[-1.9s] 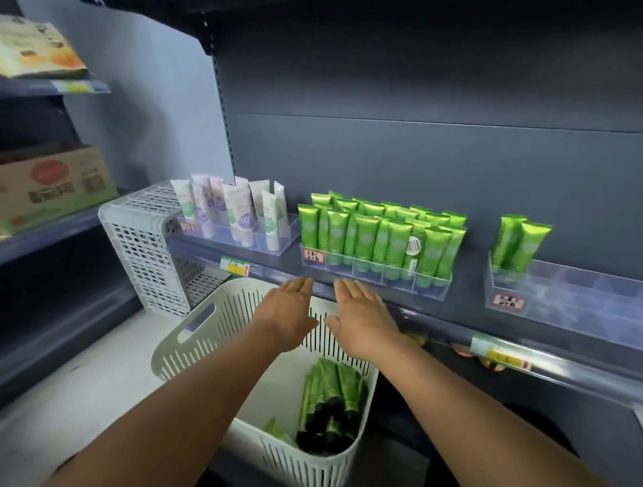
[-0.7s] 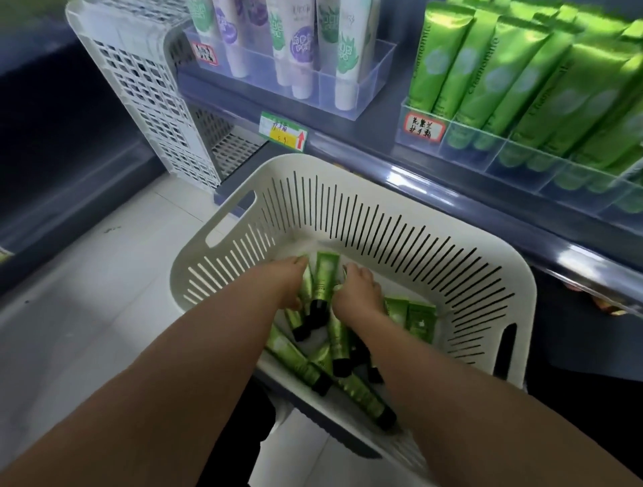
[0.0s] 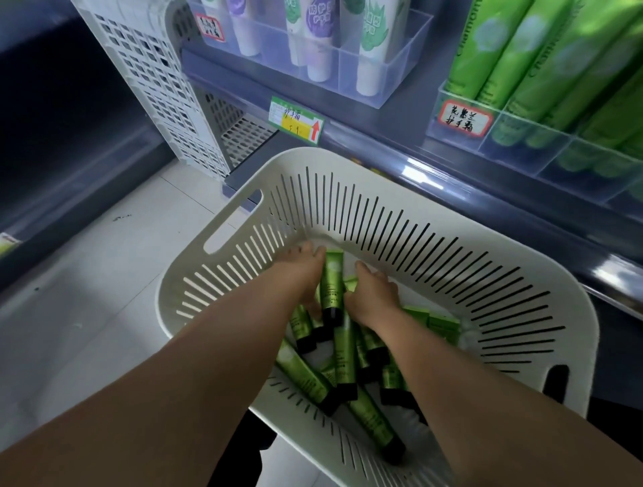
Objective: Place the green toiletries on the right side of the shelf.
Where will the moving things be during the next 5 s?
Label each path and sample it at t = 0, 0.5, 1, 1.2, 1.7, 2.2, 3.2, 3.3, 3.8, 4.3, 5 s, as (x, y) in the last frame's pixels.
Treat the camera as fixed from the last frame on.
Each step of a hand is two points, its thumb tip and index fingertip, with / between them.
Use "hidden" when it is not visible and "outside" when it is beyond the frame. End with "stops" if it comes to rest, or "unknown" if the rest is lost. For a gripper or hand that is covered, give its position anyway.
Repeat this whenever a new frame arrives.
green tube with black cap: (318, 313) (332, 325) (587, 361) outside hidden outside outside stops
green tube with black cap: (368, 326) (381, 326) (603, 325) outside hidden outside outside stops
left hand: (318, 317)/(322, 241) (342, 273)/(344, 267) (561, 238)/(563, 228) outside unknown
right hand: (351, 291)/(357, 261) (381, 271)/(375, 280) outside/(640, 268) outside unknown

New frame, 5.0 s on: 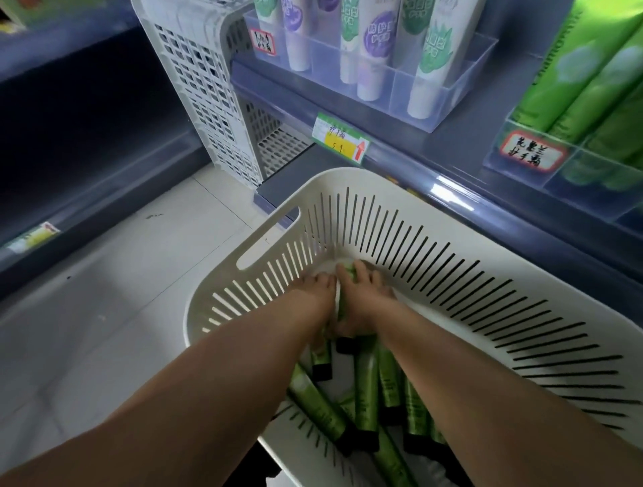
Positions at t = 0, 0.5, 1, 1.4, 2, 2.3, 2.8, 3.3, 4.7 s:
green tube with black cap: (320, 351) (328, 347) (481, 369) hidden hidden hidden outside outside outside
green tube with black cap: (346, 311) (358, 347) (522, 370) hidden hidden hidden hidden hidden hidden
left hand: (320, 343)/(330, 267) (332, 307)/(334, 292) (477, 294)/(494, 288) unknown
right hand: (329, 330)/(337, 260) (371, 308)/(362, 296) (547, 300)/(518, 290) unknown

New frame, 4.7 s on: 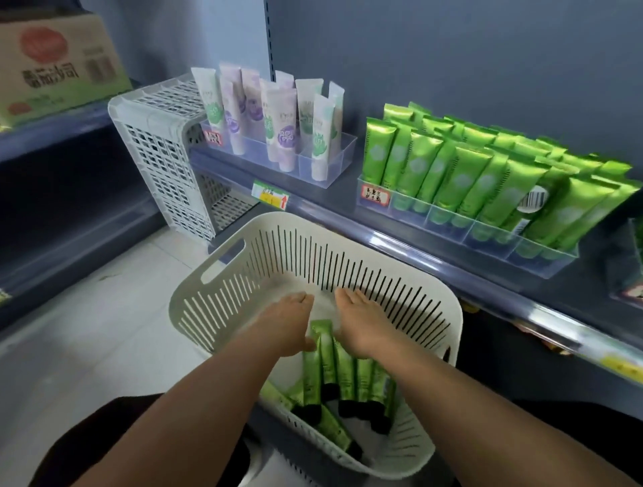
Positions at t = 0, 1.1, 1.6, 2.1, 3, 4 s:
green tube with black cap: (312, 377) (311, 379) (337, 331) (589, 310) outside outside
green tube with black cap: (328, 359) (330, 360) (368, 326) (633, 308) outside outside
left hand: (318, 343)/(312, 286) (314, 351)/(310, 338) (335, 292)/(337, 287) (547, 228)/(539, 226) outside outside
right hand: (336, 324)/(336, 281) (330, 331)/(328, 327) (371, 285)/(369, 297) (614, 219)/(603, 229) outside outside

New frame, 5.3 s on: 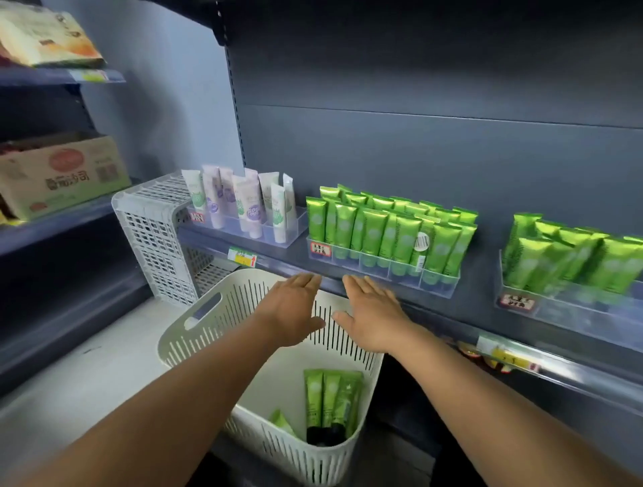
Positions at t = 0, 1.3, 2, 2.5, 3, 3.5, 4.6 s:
green tube with black cap: (313, 404) (313, 404) (299, 376) (360, 305) (547, 283) (627, 261) (588, 282)
green tube with black cap: (331, 404) (331, 404) (316, 373) (383, 307) (573, 287) outside outside
left hand: (328, 315)/(321, 266) (312, 415)/(316, 367) (298, 345)/(302, 347) (353, 271)/(359, 274) (535, 239)/(535, 244) (616, 225)/(612, 231) (556, 233)/(554, 209)
right hand: (333, 307)/(346, 269) (327, 409)/(320, 364) (321, 346)/(312, 351) (388, 263)/(375, 260) (586, 234)/(560, 231) outside (570, 241)/(584, 204)

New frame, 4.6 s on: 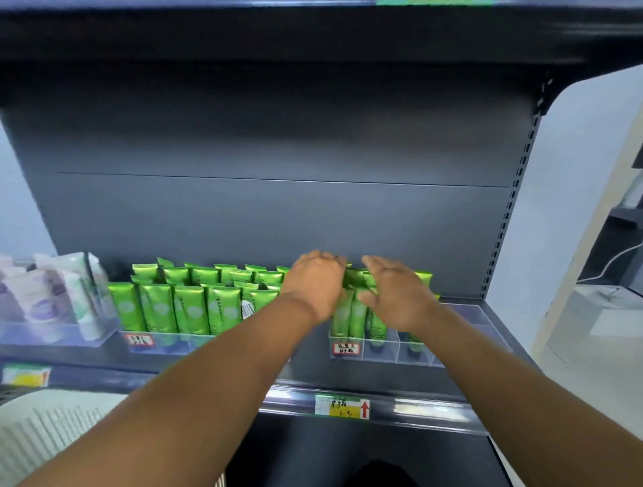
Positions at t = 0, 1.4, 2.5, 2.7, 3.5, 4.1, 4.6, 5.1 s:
green tube with black cap: outside outside outside outside outside (138, 408) (356, 328) (461, 280)
green tube with black cap: outside outside outside outside outside (184, 386) (383, 321) (486, 279)
left hand: (344, 284)/(342, 260) outside/(86, 449) outside outside outside (158, 339)/(159, 349) (350, 275)/(353, 280) (463, 239)/(464, 242)
right hand: (357, 289)/(364, 252) outside/(146, 447) outside outside (129, 463)/(121, 474) (202, 324)/(201, 322) (388, 264)/(378, 266) (497, 238)/(487, 237)

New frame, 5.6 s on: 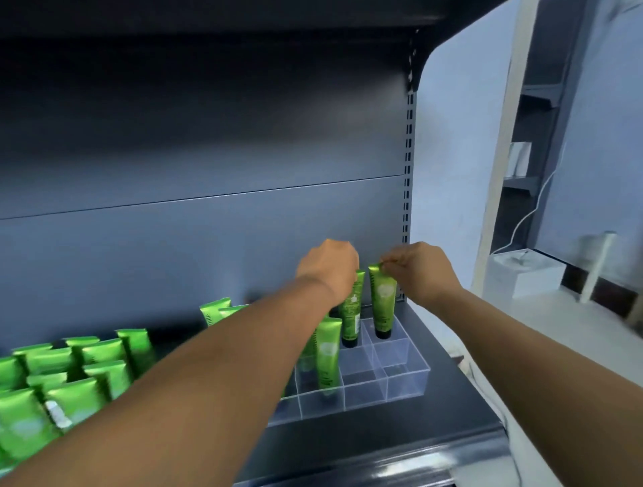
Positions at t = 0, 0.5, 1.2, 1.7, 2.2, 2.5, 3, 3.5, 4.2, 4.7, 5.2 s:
green tube with black cap: (352, 308) (347, 321) hidden hidden hidden hidden hidden hidden hidden hidden hidden
green tube with black cap: (383, 301) (380, 318) (388, 301) stops
left hand: (342, 271)/(347, 273) (337, 290)/(341, 288) (241, 333)/(225, 294) outside outside outside outside outside outside outside outside
right hand: (387, 264)/(381, 269) (381, 284)/(377, 290) (246, 314)/(264, 258) outside outside outside outside outside outside outside outside

